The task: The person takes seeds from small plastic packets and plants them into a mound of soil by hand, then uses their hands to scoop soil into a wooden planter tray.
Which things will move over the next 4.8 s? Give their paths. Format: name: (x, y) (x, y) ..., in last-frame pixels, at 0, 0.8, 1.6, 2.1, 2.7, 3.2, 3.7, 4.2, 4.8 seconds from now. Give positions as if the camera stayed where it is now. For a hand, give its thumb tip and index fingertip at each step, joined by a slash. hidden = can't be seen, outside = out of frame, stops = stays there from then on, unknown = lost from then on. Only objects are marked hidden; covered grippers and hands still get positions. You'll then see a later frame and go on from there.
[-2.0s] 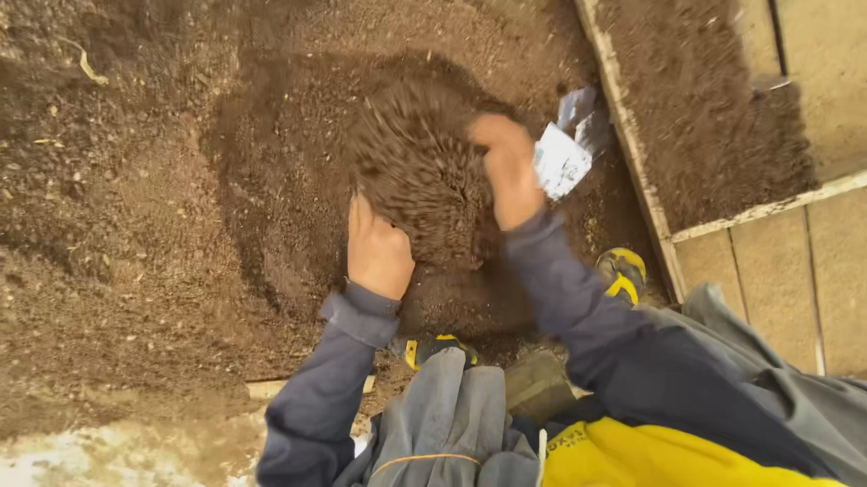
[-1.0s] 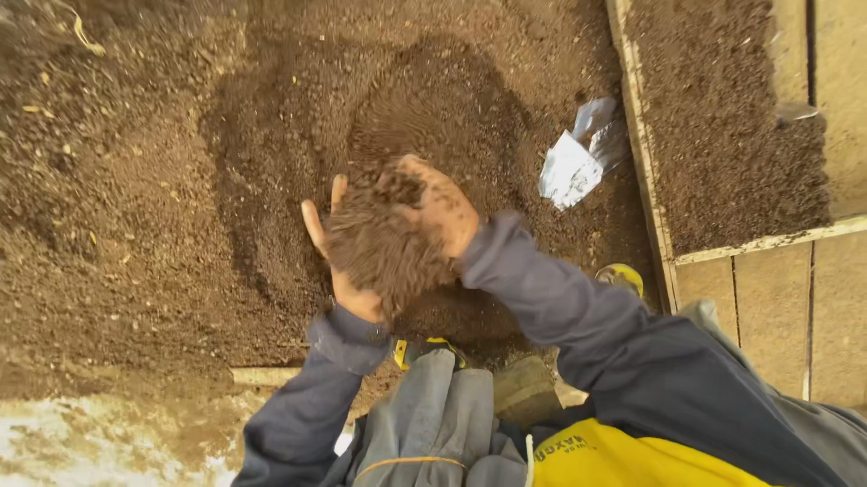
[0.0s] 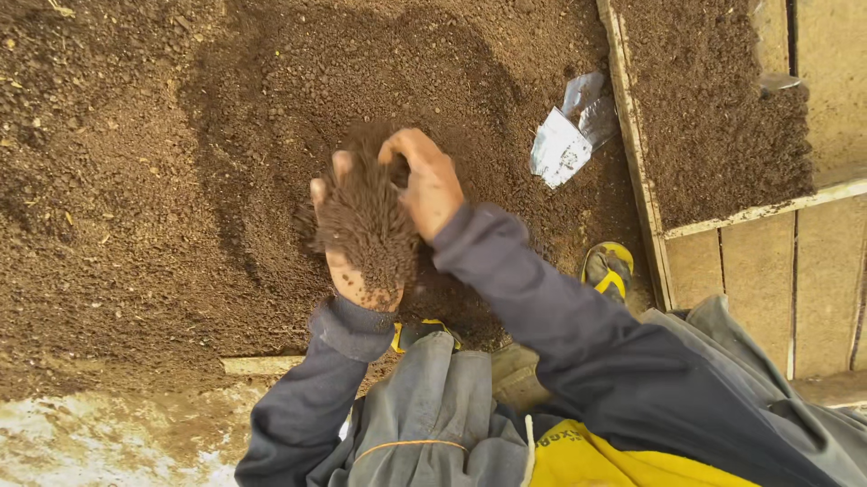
small clear plastic seedling bag: (373, 196) (383, 185) (384, 230) (566, 170) (766, 78) hidden hidden hidden hidden
small clear plastic seedling bag: hidden hidden hidden hidden hidden (552, 121) (471, 211) (450, 217) (381, 187)
stack of shiny empty plastic bags: (559, 149) (559, 149) (559, 149) (559, 149) (559, 149) (559, 149) (497, 220) (556, 151) (556, 151)
left hand: (395, 206)/(396, 184) (354, 228)/(340, 189) (348, 193)/(379, 179) (445, 187)/(469, 172) (442, 194)/(480, 196) (491, 231)/(490, 207) (447, 207)/(448, 210) (438, 209)/(437, 212) (382, 198)/(376, 198)
right hand: (392, 192)/(381, 161) (422, 167)/(405, 145) (391, 234)/(386, 215) (574, 200)/(574, 157) (763, 93)/(759, 74) (564, 116)/(571, 110) (500, 218)/(503, 189) (434, 202)/(430, 191) (474, 169)/(474, 156)

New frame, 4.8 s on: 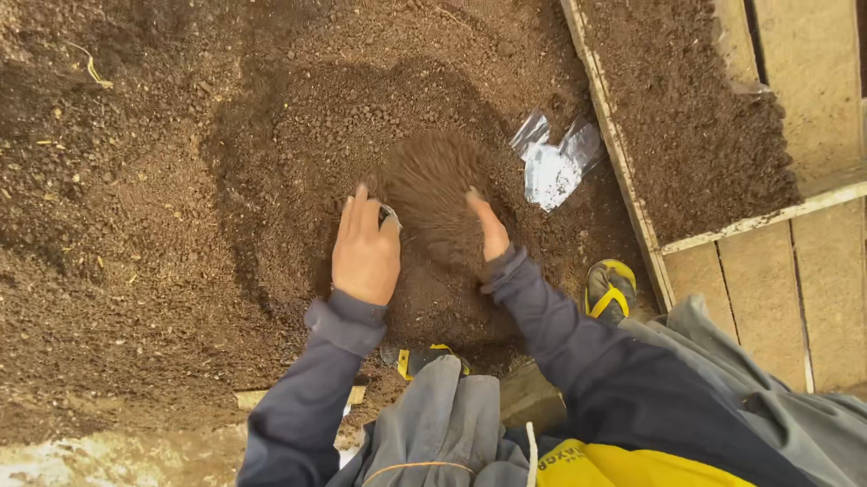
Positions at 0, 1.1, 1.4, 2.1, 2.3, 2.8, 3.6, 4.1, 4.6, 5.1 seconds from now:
small clear plastic seedling bag: (386, 215) (366, 227) (360, 230) (380, 222) (385, 220) (391, 211) (386, 232) (483, 217) (744, 62) hidden
left hand: (388, 225)/(383, 226) (370, 229)/(368, 216) (365, 258)/(366, 251) (383, 240)/(367, 213) (401, 244)/(392, 227) (393, 235)/(388, 226) (362, 221)/(369, 217) (437, 212)/(457, 184) (450, 215)/(477, 201) (501, 230)/(496, 201)
right hand: (473, 194)/(472, 182) (382, 187)/(345, 182) (329, 127)/(314, 114) (396, 197)/(387, 183) (453, 176)/(445, 170) (427, 193)/(406, 172) (400, 223)/(388, 206) (493, 225)/(485, 188) (750, 88)/(726, 69) (526, 127)/(535, 120)

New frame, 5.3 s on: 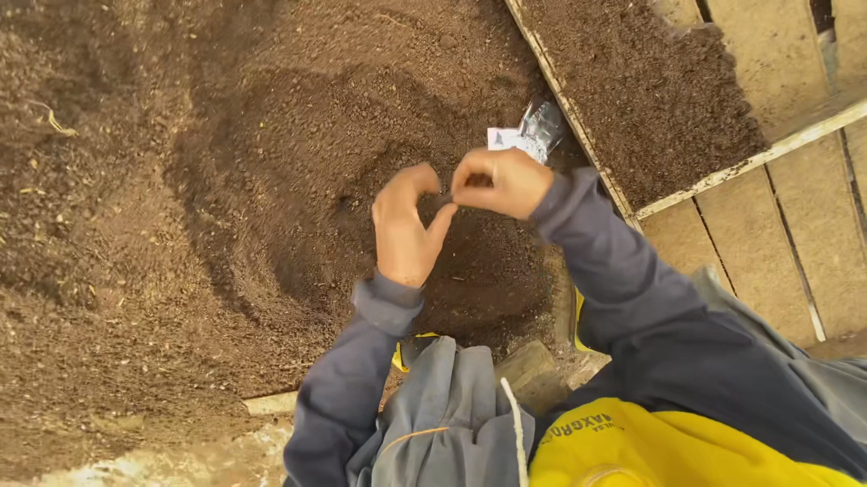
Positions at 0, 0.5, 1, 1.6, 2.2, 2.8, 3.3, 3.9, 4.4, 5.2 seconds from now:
small clear plastic seedling bag: (444, 200) (396, 239) hidden hidden (342, 220) (332, 206) (351, 213) (349, 213) (339, 207) (674, 22)
left hand: (450, 209)/(421, 174) (382, 247)/(383, 256) (336, 228)/(338, 229) (336, 235)/(344, 257) (325, 237)/(323, 224) (326, 236)/(314, 216) (350, 231)/(342, 217) (351, 229)/(347, 224) (333, 221)/(292, 202) (389, 199)/(427, 181)
right hand: (451, 188)/(454, 181) (386, 225)/(384, 214) (413, 185)/(410, 169) (379, 124)/(344, 122) (265, 122)/(248, 110) (326, 204)/(336, 164) (395, 212)/(400, 169) (363, 159)/(354, 154) (353, 204)/(340, 184) (673, 30)/(655, 21)

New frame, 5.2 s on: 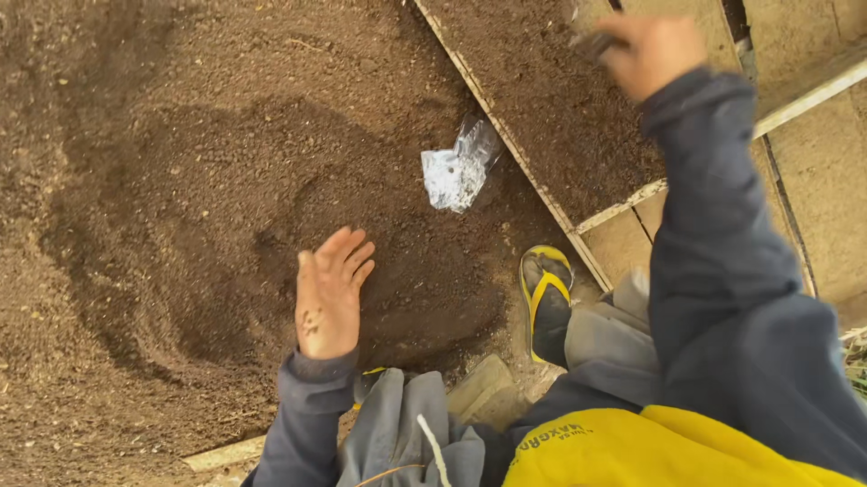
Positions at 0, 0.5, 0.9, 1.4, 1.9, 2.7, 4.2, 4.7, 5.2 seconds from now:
small clear plastic seedling bag: hidden hidden hidden (325, 281) (269, 278) (265, 312) hidden (251, 270) (251, 277)
left hand: (300, 259)/(348, 228) (296, 272)/(343, 247) (358, 296)/(358, 273) (309, 292)/(312, 300) (255, 289)/(246, 274) (266, 322)/(275, 310) (195, 293)/(200, 270) (266, 299)/(258, 287) (252, 276)/(239, 245)
right hand: (588, 57)/(570, 48) (571, 67)/(566, 35) (441, 148)/(442, 152) (337, 287)/(330, 253) (394, 202)/(388, 182) (407, 254)/(413, 238) (237, 250)/(215, 233) (257, 215)/(248, 206) (277, 231)/(265, 229)

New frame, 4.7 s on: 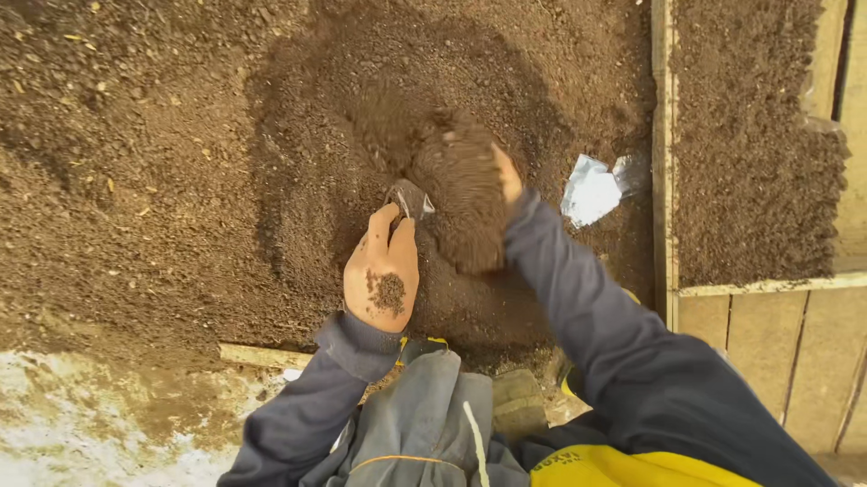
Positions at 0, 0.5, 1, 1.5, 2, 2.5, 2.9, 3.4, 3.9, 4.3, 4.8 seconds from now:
small clear plastic seedling bag: (410, 202) (416, 209) (421, 218) (428, 227) (439, 257) (788, 147) (813, 91) hidden hidden hidden hidden
small clear plastic seedling bag: hidden hidden hidden hidden hidden hidden hidden (565, 188) (488, 260) (469, 238) (446, 235)
stack of shiny empty plastic bags: (591, 191) (591, 191) (591, 191) (591, 191) (591, 191) (591, 191) (591, 191) (581, 201) (485, 270) (568, 201) (596, 198)
left hand: (412, 236)/(409, 221) (419, 209)/(421, 174) (385, 195)/(400, 174) (419, 218)/(418, 205) (418, 205)/(454, 199) (503, 220)/(521, 201) (494, 221)/(525, 220) (543, 266)/(540, 216) (484, 259)/(479, 252) (448, 233)/(447, 239) (456, 238)/(441, 252)
right hand: (429, 149)/(416, 135) (445, 174)/(438, 167) (444, 200)/(435, 174) (439, 194)/(428, 167) (447, 261)/(447, 229) (799, 164)/(764, 144) (819, 119)/(814, 95) (578, 189)/(582, 185) (490, 252)/(491, 246) (553, 201)/(563, 180) (464, 227)/(442, 216)

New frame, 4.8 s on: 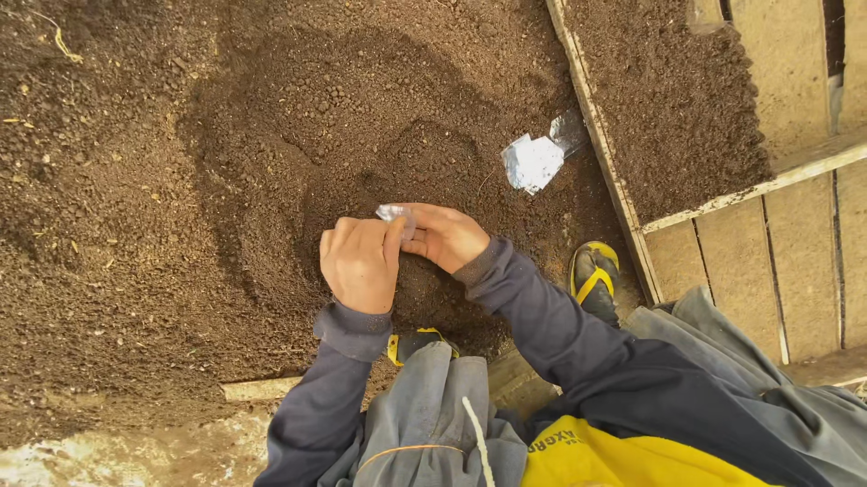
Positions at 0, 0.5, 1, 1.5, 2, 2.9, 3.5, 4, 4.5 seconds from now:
small clear plastic seedling bag: (396, 221) (414, 229) (379, 211) (382, 195) (376, 199) hidden hidden hidden hidden
soil-covered bunch of plastic bags: hidden hidden hidden hidden (429, 167) (506, 76) stops
left hand: (401, 218)/(392, 235) (413, 246)/(408, 255) (383, 217)/(383, 221) (397, 204)/(392, 205) (396, 211)/(389, 204) (375, 206)/(375, 213) (368, 200)/(364, 205) (352, 238)/(355, 213) (357, 221)/(354, 203)
right hand: (412, 210)/(392, 207) (409, 215)/(407, 210) (441, 173)/(437, 156) (438, 55)/(424, 49) (429, 169)/(425, 156) (449, 119)/(423, 106) (379, 96)/(370, 95) (284, 69)/(263, 71) (396, 189)/(384, 153)

